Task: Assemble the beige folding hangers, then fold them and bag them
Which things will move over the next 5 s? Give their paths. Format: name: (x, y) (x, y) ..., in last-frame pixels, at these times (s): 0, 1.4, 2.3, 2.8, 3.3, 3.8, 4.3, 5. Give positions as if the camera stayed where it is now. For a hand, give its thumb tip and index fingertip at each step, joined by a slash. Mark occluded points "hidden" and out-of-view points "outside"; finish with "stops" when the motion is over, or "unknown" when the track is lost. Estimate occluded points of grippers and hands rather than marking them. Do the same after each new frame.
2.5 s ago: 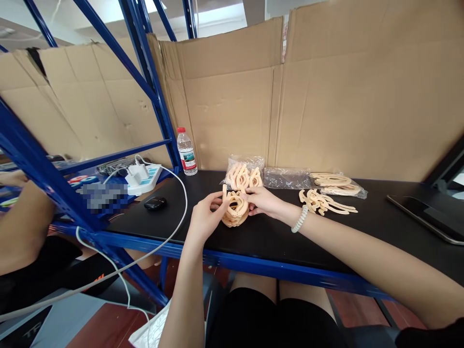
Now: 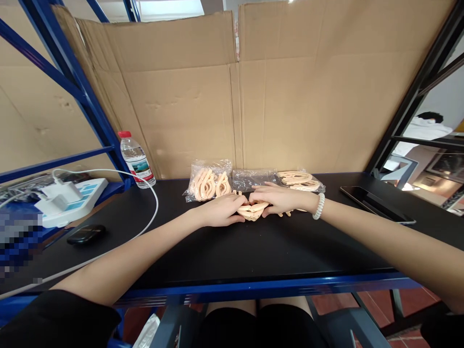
beige folding hanger: (252, 210) (259, 200) (263, 214) (264, 212) (267, 220) (260, 229) (262, 223) (248, 214)
beige hanger end piece: hidden hidden hidden (308, 198) (311, 189) (295, 183) (295, 187) (287, 195)
left hand: (246, 219)/(246, 210) (246, 198)/(250, 197) (249, 218)/(254, 209) (254, 226)/(265, 211) (257, 236)/(270, 223) (255, 229)/(261, 231) (255, 224)/(258, 226) (264, 238)/(268, 232)
right hand: (263, 213)/(254, 209) (278, 189)/(265, 185) (301, 187)/(298, 186) (305, 204)/(310, 205) (305, 183)/(302, 182) (296, 183)/(299, 192) (294, 188)/(294, 197) (282, 203)/(282, 207)

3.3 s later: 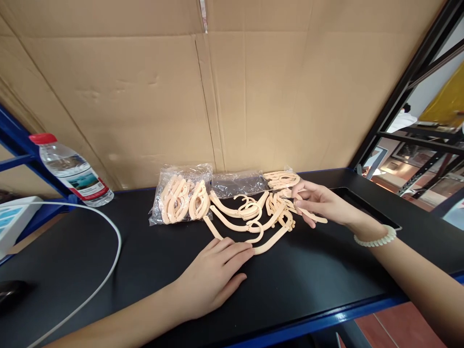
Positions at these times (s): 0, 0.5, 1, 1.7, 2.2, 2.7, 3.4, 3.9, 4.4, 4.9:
beige folding hanger: (254, 249) (246, 264) (247, 255) (231, 243) (208, 243) (205, 244) (205, 246) (208, 248) (209, 248) (206, 242)
beige hanger end piece: (303, 210) (284, 205) (285, 207) (275, 219) (268, 229) (286, 214) (278, 220) (276, 222) (278, 220) (283, 219)
left hand: (242, 272)/(257, 253) (239, 265)/(247, 264) (238, 258)/(243, 257) (251, 278)/(255, 267) (248, 237)/(252, 232) (249, 243)/(249, 242) (251, 245)/(250, 243) (251, 247)/(252, 244) (252, 248)/(251, 245) (251, 241)/(247, 246)
right hand: (297, 204)/(292, 198) (287, 207)/(289, 214) (284, 211)/(284, 218) (270, 232)/(271, 234) (261, 241)/(261, 246) (276, 218)/(279, 222) (272, 231)/(273, 236) (271, 232)/(272, 237) (269, 233)/(277, 238) (265, 232)/(274, 236)

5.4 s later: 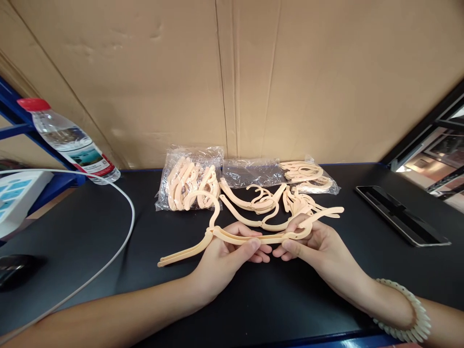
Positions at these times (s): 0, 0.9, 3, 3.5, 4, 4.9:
beige folding hanger: (212, 231) (235, 233) (252, 268) stops
beige folding hanger: (262, 224) (262, 224) (263, 225) (263, 225) (266, 224) (253, 236)
beige hanger end piece: (311, 222) (320, 224) (336, 263) stops
left hand: (263, 239)/(260, 243) (211, 224)/(209, 222) (239, 222)/(247, 220) (246, 218)/(245, 222) (243, 219)/(246, 219) (274, 252)/(267, 236)
right hand: (281, 241)/(287, 235) (297, 234)/(292, 210) unknown

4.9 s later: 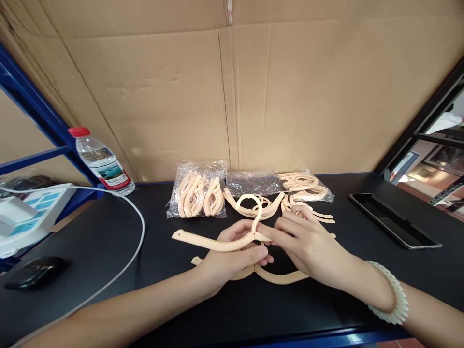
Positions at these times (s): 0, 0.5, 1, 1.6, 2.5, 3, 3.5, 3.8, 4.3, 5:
beige folding hanger: (254, 236) (232, 226) (230, 227) (235, 231) (225, 234) (228, 232) (225, 232) (224, 233) (224, 234) (223, 230)
beige hanger end piece: hidden (300, 236) (300, 235) (304, 201) (301, 203) (297, 204) (293, 207) (292, 208) (296, 209) (301, 208)
left hand: (271, 247)/(267, 236) (246, 223)/(248, 222) (244, 221)/(246, 222) (250, 232)/(250, 230) (247, 240)/(241, 238) (253, 236)/(246, 238) (248, 236)/(242, 239) (246, 236)/(238, 242) (245, 238)/(241, 244) (247, 229)/(242, 229)
right hand: (280, 235)/(256, 229) (306, 198)/(307, 199) (294, 239)/(319, 240) (296, 215)/(299, 215) (293, 213)/(295, 218) (289, 215)/(289, 220) (289, 219)/(289, 224) (287, 227)/(293, 227) (284, 228)/(293, 226) (283, 219)/(287, 223)

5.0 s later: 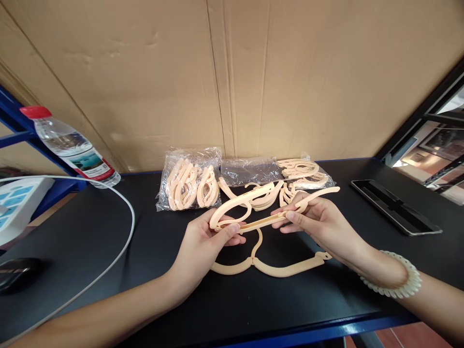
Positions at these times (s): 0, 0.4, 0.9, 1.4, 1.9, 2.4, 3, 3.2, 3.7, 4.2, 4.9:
beige folding hanger: (216, 226) (215, 227) (213, 230) (211, 230) (213, 234) (212, 229) (233, 246) (233, 261) (241, 270) (246, 270) (246, 270)
beige hanger end piece: (307, 202) (312, 203) (315, 205) (336, 221) (321, 199) (307, 198) (340, 244) (337, 254) (333, 248) (336, 245) (336, 245)
left hand: (244, 223)/(238, 223) (245, 223)/(239, 225) (243, 223)/(237, 227) (242, 223)/(237, 227) (246, 230)/(239, 229) (241, 220)/(233, 224) (210, 229)/(197, 212) (200, 246)/(185, 209) (204, 258)/(197, 252) (214, 248)/(217, 232) (239, 203)/(245, 200)
right hand: (284, 212)/(288, 216) (283, 223)/(290, 216) (283, 224)/(289, 217) (290, 229)/(290, 225) (289, 224)/(296, 219) (304, 191)/(295, 202) (335, 224)/(335, 221) (333, 233)/(330, 230) (332, 230)/(329, 237) (327, 209)/(325, 215) (304, 192)/(284, 193)

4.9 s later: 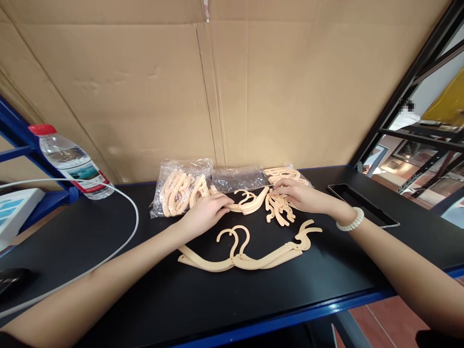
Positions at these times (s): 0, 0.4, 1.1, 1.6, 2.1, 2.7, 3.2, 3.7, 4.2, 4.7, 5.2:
beige folding hanger: (239, 207) (239, 208) (242, 212) (234, 219) (228, 212) (216, 188) (224, 192) (219, 211) (202, 225) (194, 233) (192, 232)
beige hanger end piece: hidden hidden (284, 195) (292, 186) (290, 180) (279, 199) (275, 207) (276, 204) (281, 195) (277, 199) (272, 205)
left hand: (228, 208)/(234, 206) (230, 205)/(235, 209) (231, 209)/(238, 212) (218, 216)/(228, 218) (215, 213)/(222, 211) (213, 197)/(208, 192) (218, 204)/(218, 194) (258, 247)/(257, 219) (246, 224)/(253, 217) (240, 226)/(245, 218) (239, 229)/(246, 223)
right hand: (287, 196)/(269, 198) (283, 195)/(272, 202) (285, 195)/(283, 202) (287, 188)/(295, 183) (279, 193)/(287, 196) (273, 220)/(271, 220) (264, 214)/(258, 218) (266, 212)/(259, 219) (273, 199)/(271, 209) (268, 212)/(270, 207) (267, 214)/(268, 215)

